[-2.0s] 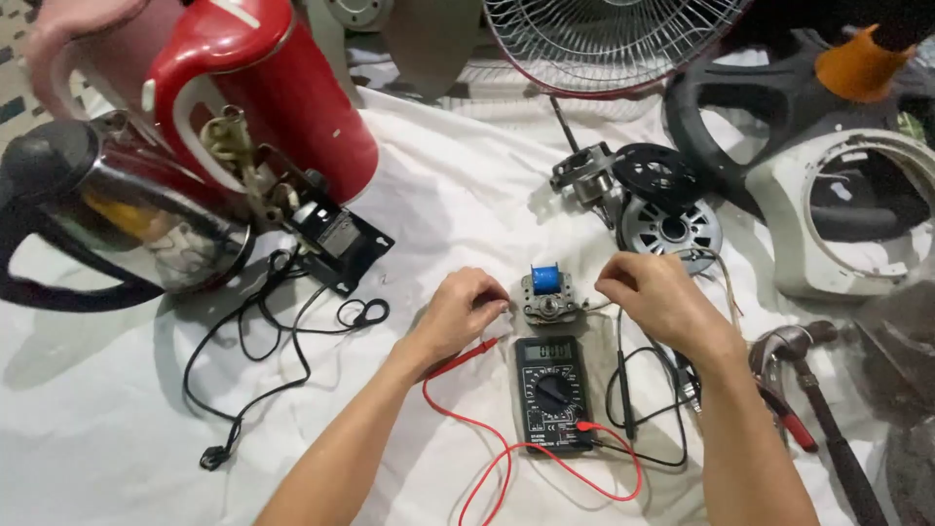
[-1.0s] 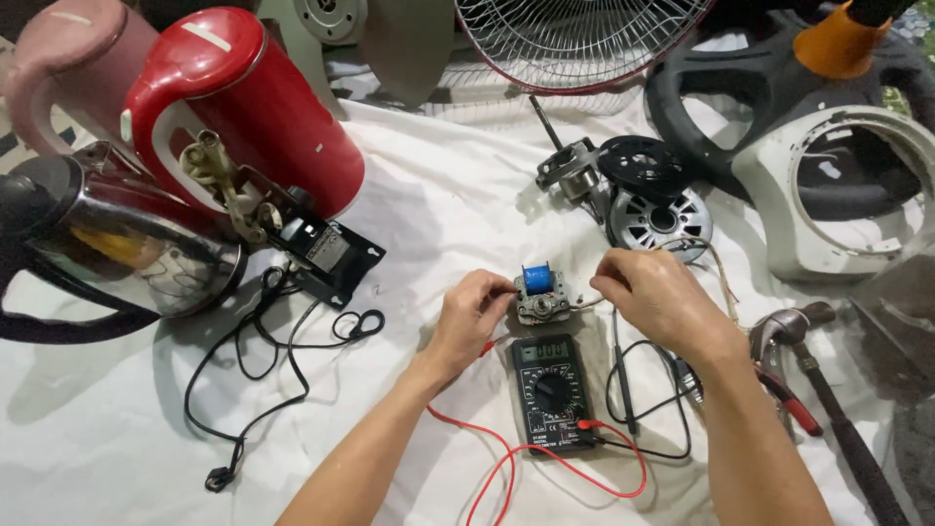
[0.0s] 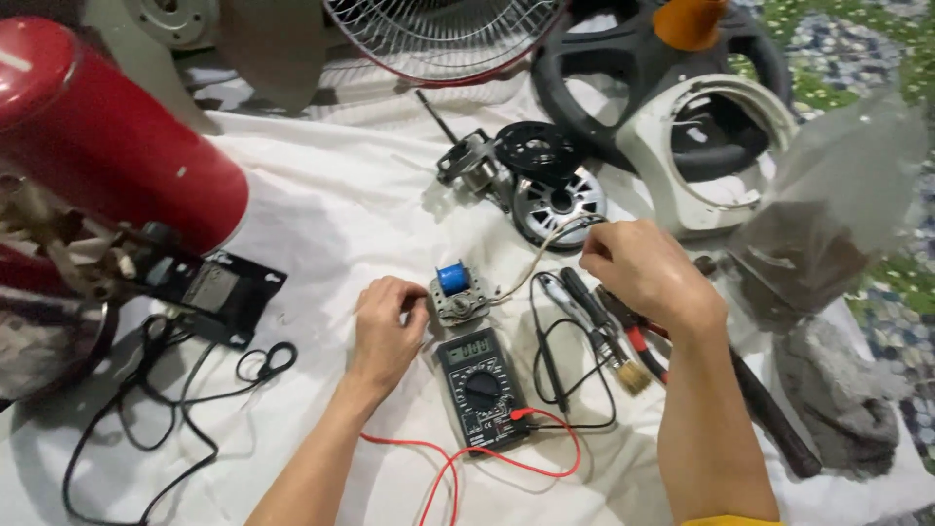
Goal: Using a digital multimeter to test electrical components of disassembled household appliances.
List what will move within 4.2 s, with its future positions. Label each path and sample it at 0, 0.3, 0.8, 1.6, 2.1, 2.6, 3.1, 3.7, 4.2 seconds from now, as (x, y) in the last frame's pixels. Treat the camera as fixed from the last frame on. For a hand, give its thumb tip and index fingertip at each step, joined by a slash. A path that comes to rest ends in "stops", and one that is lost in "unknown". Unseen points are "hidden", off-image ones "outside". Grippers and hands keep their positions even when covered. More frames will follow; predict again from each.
small paintbrush: (599, 340) (599, 340) (599, 340) (599, 340) (567, 315) (515, 245) (473, 226) (421, 258) (445, 253)
left hand: (423, 299)/(425, 295) (424, 304)/(428, 301) (422, 311)/(427, 305) (423, 320)/(425, 289) (452, 339)/(427, 267) (459, 335)/(430, 267) (457, 332)/(431, 267) (457, 336)/(411, 255) (456, 337)/(409, 250)
right hand: (584, 259)/(586, 265) (612, 298)/(617, 303) (642, 286)/(647, 289) (570, 324)/(591, 321) (560, 336)/(566, 307) (515, 214)/(518, 226) (460, 213)/(472, 216) (396, 258)/(422, 259) (437, 250)/(440, 249)

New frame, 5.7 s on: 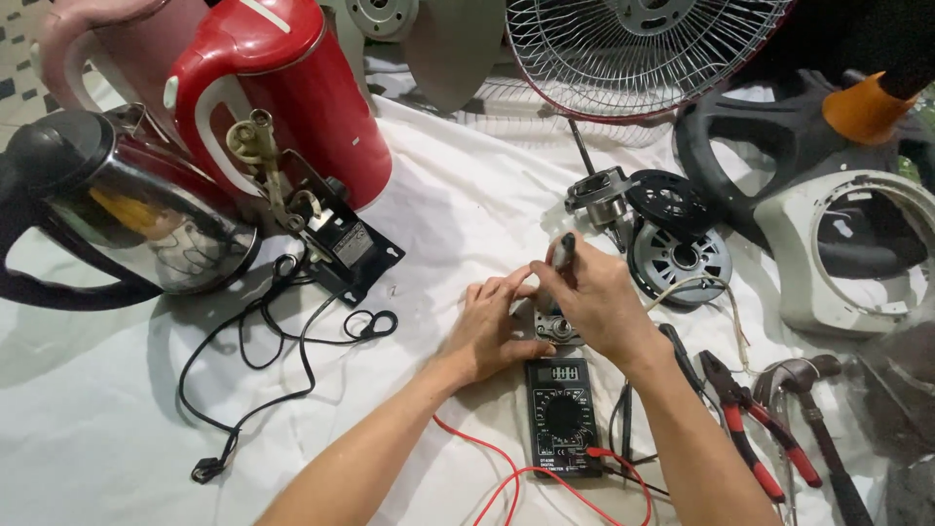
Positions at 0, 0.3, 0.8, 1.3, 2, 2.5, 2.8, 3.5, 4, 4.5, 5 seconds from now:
small paintbrush: (557, 270) (564, 280) (611, 252) (557, 273) (608, 274) (610, 248) (553, 272) (542, 296) (572, 286) (604, 253) (570, 265)
right hand: (531, 265)/(551, 271) (551, 281)/(557, 279) (601, 243)/(608, 245) (537, 267)/(546, 268) (592, 274)/(599, 273) (597, 235)/(604, 238) (531, 271)/(543, 265) (523, 308)/(537, 311) (566, 301)/(578, 309) (589, 245)/(600, 250) (553, 254)/(563, 255)

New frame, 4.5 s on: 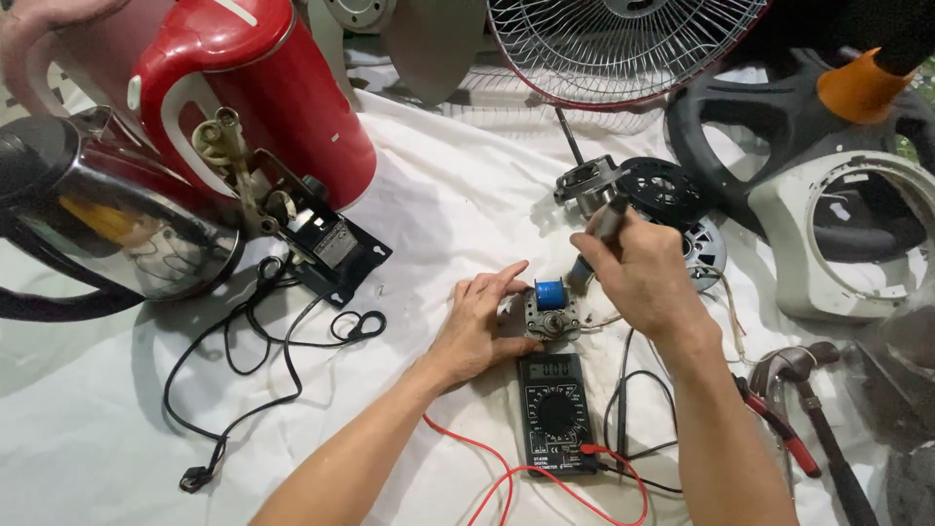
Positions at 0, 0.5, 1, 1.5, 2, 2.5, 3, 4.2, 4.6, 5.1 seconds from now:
small paintbrush: (595, 245) (560, 259) (553, 258) (552, 261) (582, 242) (597, 236) (530, 269) (578, 269) (598, 248) (598, 242)
left hand: (539, 351)/(526, 261) (539, 352)/(529, 262) (541, 350)/(525, 260) (538, 350)/(522, 260) (542, 353)/(528, 264) (544, 355)/(529, 265) (534, 348)/(520, 280) (539, 349)/(522, 259) stops
right hand: (579, 238)/(591, 243) (542, 249)/(552, 249) (535, 250)/(543, 255) (536, 256)/(553, 264) (566, 239)/(579, 254) (581, 231)/(593, 241) (514, 269)/(534, 275) (559, 275)/(574, 280) (584, 242)/(590, 249) (587, 228)/(599, 239)

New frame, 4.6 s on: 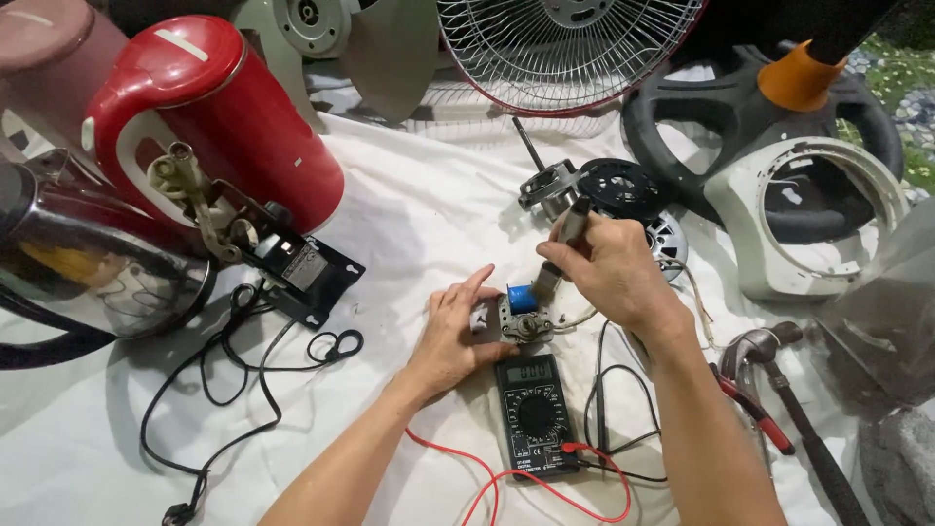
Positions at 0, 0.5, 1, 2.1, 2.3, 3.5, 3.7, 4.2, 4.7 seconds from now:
small paintbrush: (561, 251) (561, 245) (534, 270) (588, 293) (657, 347) (631, 424) stops
red multimeter probe with lead: hidden hidden hidden hidden hidden (447, 385) (460, 379) (449, 390) (457, 348)
black multimeter probe with lead: (603, 417) (603, 417) (603, 417) (603, 417) (603, 417) (603, 417) (619, 416) (644, 360) (576, 307)
left hand: (515, 357)/(491, 268) (513, 355)/(493, 267) (512, 355)/(490, 267) (514, 357)/(491, 272) (507, 362)/(494, 282) (480, 325)/(481, 321) (470, 365)/(442, 380) (421, 417)/(408, 422) (422, 374)/(419, 366)
right hand: (545, 247)/(551, 252) (547, 233)/(560, 242) (521, 274)/(522, 275) (565, 296)/(581, 293) (637, 330)/(642, 314) (628, 411)/(627, 408) (600, 423)/(640, 421) (627, 347)/(635, 353) (553, 290)/(538, 289)

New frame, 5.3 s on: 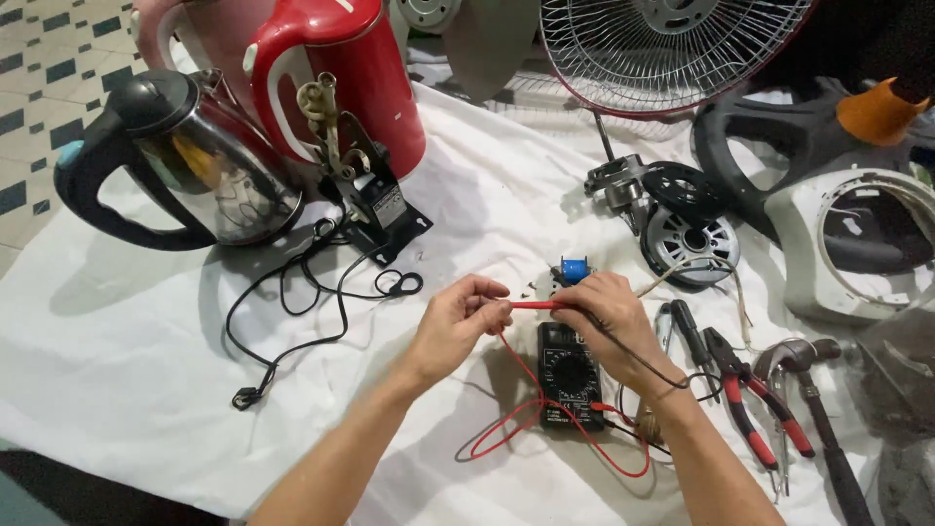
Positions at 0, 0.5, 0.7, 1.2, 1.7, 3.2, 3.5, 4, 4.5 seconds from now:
red multimeter probe with lead: (536, 304) (544, 305) (549, 297) (572, 295) (573, 307) (555, 289) (523, 260) stops
black multimeter probe with lead: (586, 313) (597, 313) (608, 309) (631, 258) (624, 319) (617, 298) (643, 269) (634, 260) (642, 252)
left hand: (508, 305)/(507, 295) (508, 319)/(507, 319) (505, 289)/(517, 303) (527, 259)/(536, 256) (541, 277)/(543, 268) (564, 299)/(569, 290) (526, 255)/(532, 259) stops
right hand: (553, 312)/(548, 305) (563, 311)/(558, 304) (568, 308)/(563, 300) (611, 271)/(598, 257) (604, 331)/(602, 320) (582, 312)/(575, 294) (631, 275)/(613, 270) (614, 279)/(615, 266) (629, 258)/(619, 263)

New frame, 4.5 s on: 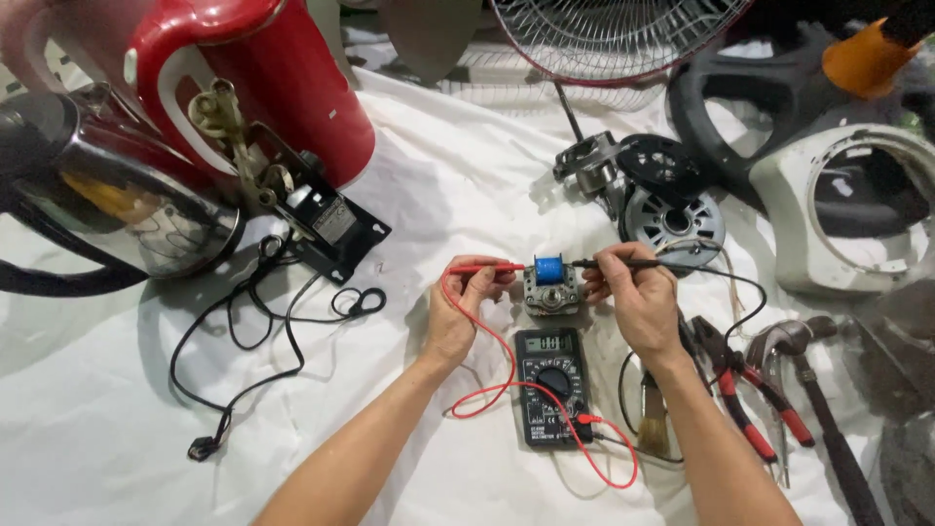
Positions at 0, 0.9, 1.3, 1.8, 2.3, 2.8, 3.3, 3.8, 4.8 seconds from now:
red multimeter probe with lead: (488, 267) (487, 272) (493, 278) (493, 291) (495, 296) (502, 297) (495, 296) stops
black multimeter probe with lead: (617, 263) (614, 279) (612, 283) (616, 280) (616, 281) (604, 283) (617, 280) stops
left hand: (492, 264)/(497, 262) (491, 266)/(497, 268) (495, 269)/(501, 276) (515, 295)/(499, 284) (515, 303)/(502, 289) (516, 306)/(507, 288) (511, 301)/(504, 289) (508, 300)/(501, 288) (505, 294)/(501, 281)
right hand: (605, 256)/(596, 261) (608, 262)/(593, 283) (606, 265)/(592, 285) (608, 260)/(595, 285) (601, 263)/(591, 281) (580, 275)/(576, 284) (597, 265)/(591, 282) (608, 262)/(598, 278) (604, 261)/(598, 273)

